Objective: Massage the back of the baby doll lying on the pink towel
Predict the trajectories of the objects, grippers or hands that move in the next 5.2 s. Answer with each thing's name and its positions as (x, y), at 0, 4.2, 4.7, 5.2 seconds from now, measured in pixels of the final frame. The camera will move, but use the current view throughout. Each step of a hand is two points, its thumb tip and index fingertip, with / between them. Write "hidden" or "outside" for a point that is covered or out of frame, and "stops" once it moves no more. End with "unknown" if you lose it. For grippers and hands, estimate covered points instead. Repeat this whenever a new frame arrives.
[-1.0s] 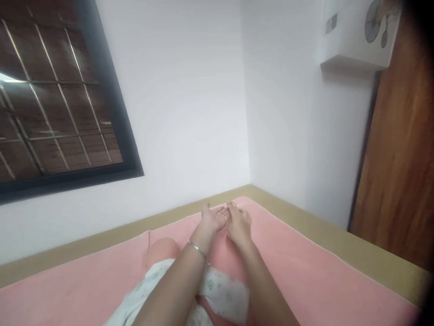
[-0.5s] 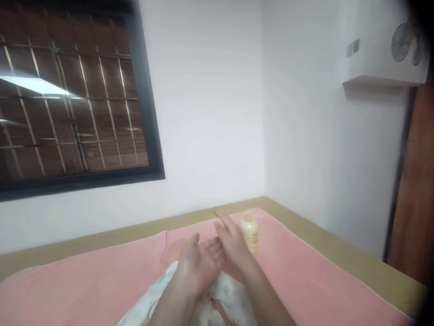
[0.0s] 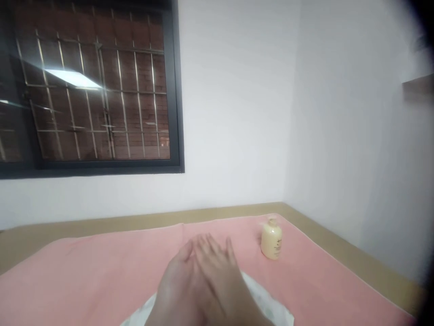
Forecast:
right hand: (193, 282)/(193, 245) outside/(196, 256) outside/(207, 243) (217, 256)/(214, 227)

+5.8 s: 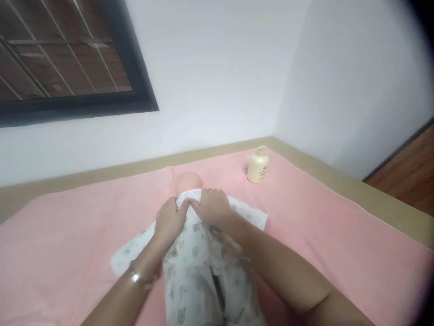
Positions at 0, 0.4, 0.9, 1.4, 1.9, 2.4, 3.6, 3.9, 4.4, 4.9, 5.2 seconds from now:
left hand: (186, 198)/(182, 203) (181, 201)/(182, 203) (233, 269)/(230, 256) (233, 273)/(231, 260) (233, 271)/(229, 260) (232, 269)/(230, 259) (230, 267)/(231, 250) (232, 267)/(232, 258) (233, 268)/(230, 262) stops
right hand: (191, 199)/(204, 197) (197, 191)/(203, 199) (188, 225)/(177, 224) (183, 221)/(180, 199) (187, 232)/(182, 209) (186, 220)/(181, 201) (176, 255)/(171, 225) (182, 224)/(183, 202) (183, 216)/(178, 199) (173, 217)/(167, 208) (187, 229)/(177, 222)

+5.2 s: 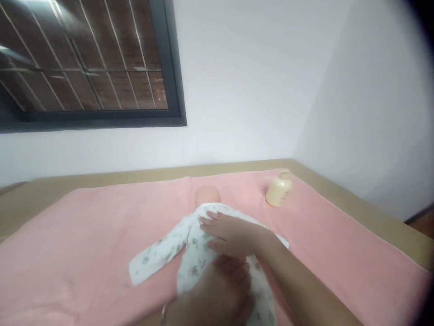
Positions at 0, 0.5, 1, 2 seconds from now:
left hand: (253, 295)/(250, 287) (254, 298)/(252, 289) (210, 215)/(209, 213) (204, 205)/(199, 216)
right hand: (209, 243)/(198, 233) (203, 228)/(194, 218) (227, 206)/(229, 210) (211, 206)/(218, 215)

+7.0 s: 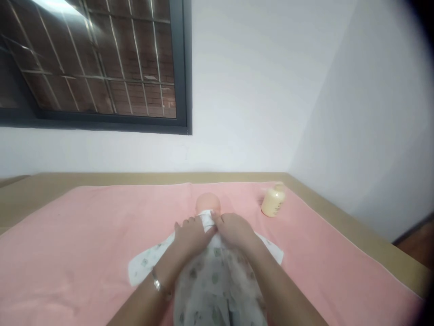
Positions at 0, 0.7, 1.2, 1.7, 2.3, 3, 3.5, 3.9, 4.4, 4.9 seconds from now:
baby doll in white patterned onesie: (214, 265) (216, 267) (215, 267) (213, 265) (213, 258) (212, 255) (212, 255) (213, 257) stops
left hand: (216, 226)/(203, 224) (217, 234)/(207, 224) (213, 233)/(207, 225) (213, 223)/(203, 223) (211, 214)/(201, 219) (210, 211)/(201, 216) (210, 214)/(202, 220) (210, 221)/(202, 224) (209, 221)/(200, 225) (212, 225)/(206, 226)
right hand: (214, 210)/(219, 229) (214, 210)/(220, 228) (212, 214)/(220, 230) (213, 211)/(219, 223) (215, 208)/(220, 218) (214, 205)/(219, 215) (215, 210)/(219, 222) (216, 206)/(219, 220) unknown

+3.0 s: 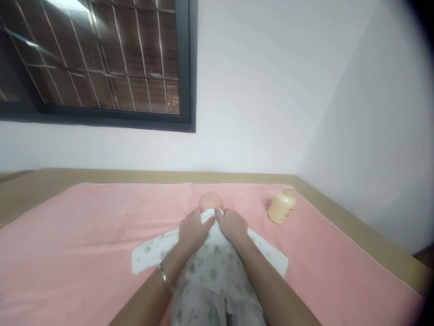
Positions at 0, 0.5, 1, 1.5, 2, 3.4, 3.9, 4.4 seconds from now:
baby doll in white patterned onesie: (214, 263) (214, 264) (215, 266) (217, 269) stops
left hand: (212, 214)/(203, 219) (213, 217)/(204, 223) (213, 225)/(204, 228) (212, 226)/(202, 229) (215, 230)/(208, 231) (216, 223)/(208, 230) stops

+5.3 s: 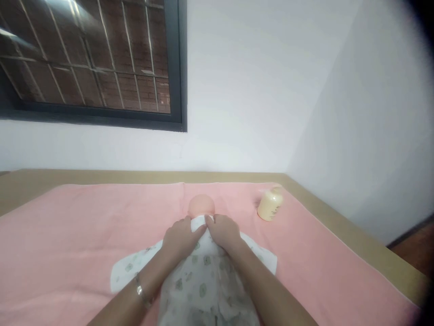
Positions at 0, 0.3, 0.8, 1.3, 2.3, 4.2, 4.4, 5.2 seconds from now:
baby doll in white patterned onesie: (205, 269) (204, 269) (206, 268) (207, 283) (208, 284) (205, 269) stops
right hand: (209, 215)/(212, 226) (208, 215)/(213, 225) (208, 214)/(213, 224) (210, 216)/(214, 225) (208, 225)/(213, 234) (205, 226)/(209, 237) (209, 214)/(212, 229) (208, 218)/(214, 235)

